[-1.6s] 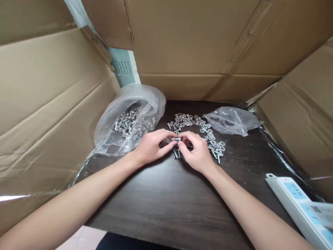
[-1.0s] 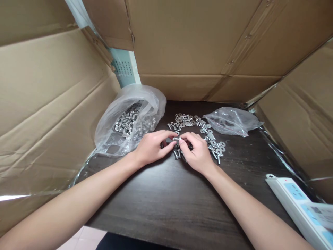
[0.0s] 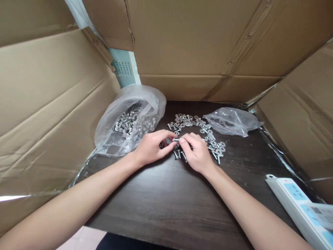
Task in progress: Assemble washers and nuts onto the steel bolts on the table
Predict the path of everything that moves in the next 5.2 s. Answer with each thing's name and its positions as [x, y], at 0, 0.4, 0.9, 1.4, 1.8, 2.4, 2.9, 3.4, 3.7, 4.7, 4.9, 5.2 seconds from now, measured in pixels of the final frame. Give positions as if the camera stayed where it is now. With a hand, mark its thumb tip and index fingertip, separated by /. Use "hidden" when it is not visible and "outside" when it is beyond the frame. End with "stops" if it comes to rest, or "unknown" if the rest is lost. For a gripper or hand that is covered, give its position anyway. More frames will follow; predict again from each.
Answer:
right hand: [180, 138]/[181, 147] [181, 142]/[178, 139] [180, 142]/[177, 140] [182, 143]/[178, 139] [181, 142]/[178, 140] [183, 142]/[181, 140] [185, 142]/[183, 145] [183, 141]/[179, 138] [181, 143]/[179, 140] [181, 143]/[180, 144] stops

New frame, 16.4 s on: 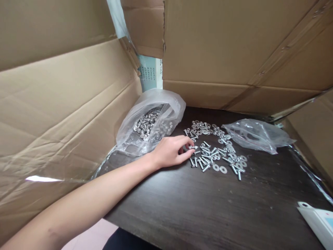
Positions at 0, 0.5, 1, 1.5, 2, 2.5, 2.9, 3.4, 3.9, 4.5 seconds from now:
steel bolt with washer and nut: [193, 147] [193, 147] [194, 148] [192, 145] [195, 141] [194, 142] [202, 146] [199, 145] stops
left hand: [194, 151]/[192, 148] [194, 151]/[192, 147] [193, 151]/[192, 148] [193, 148]/[191, 144] [195, 146]/[194, 142] [195, 147]/[195, 142] [201, 151]/[200, 146] [199, 149]/[199, 145] stops

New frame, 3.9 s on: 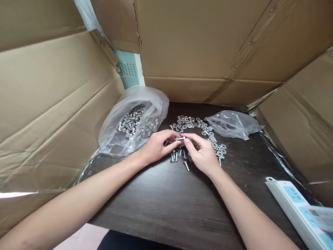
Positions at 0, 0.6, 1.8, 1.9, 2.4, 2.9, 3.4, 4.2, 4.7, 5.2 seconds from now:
right hand: [184, 139]/[179, 136] [187, 143]/[183, 143] [183, 142]/[183, 145] [183, 141]/[183, 146] [185, 139]/[184, 146] [183, 145]/[182, 146] [182, 145]/[188, 152] [181, 144]/[184, 149] stops

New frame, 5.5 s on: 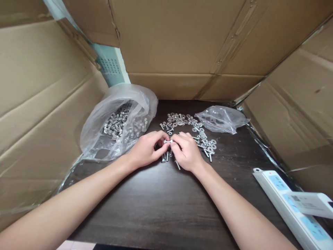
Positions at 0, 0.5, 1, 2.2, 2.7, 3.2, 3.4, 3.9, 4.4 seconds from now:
left hand: [168, 144]/[168, 142] [168, 144]/[168, 142] [167, 144]/[169, 140] [167, 143]/[168, 139] [167, 143]/[168, 138] [169, 143]/[171, 132] [163, 139]/[167, 134] [158, 138]/[162, 134] [169, 146]/[170, 140]

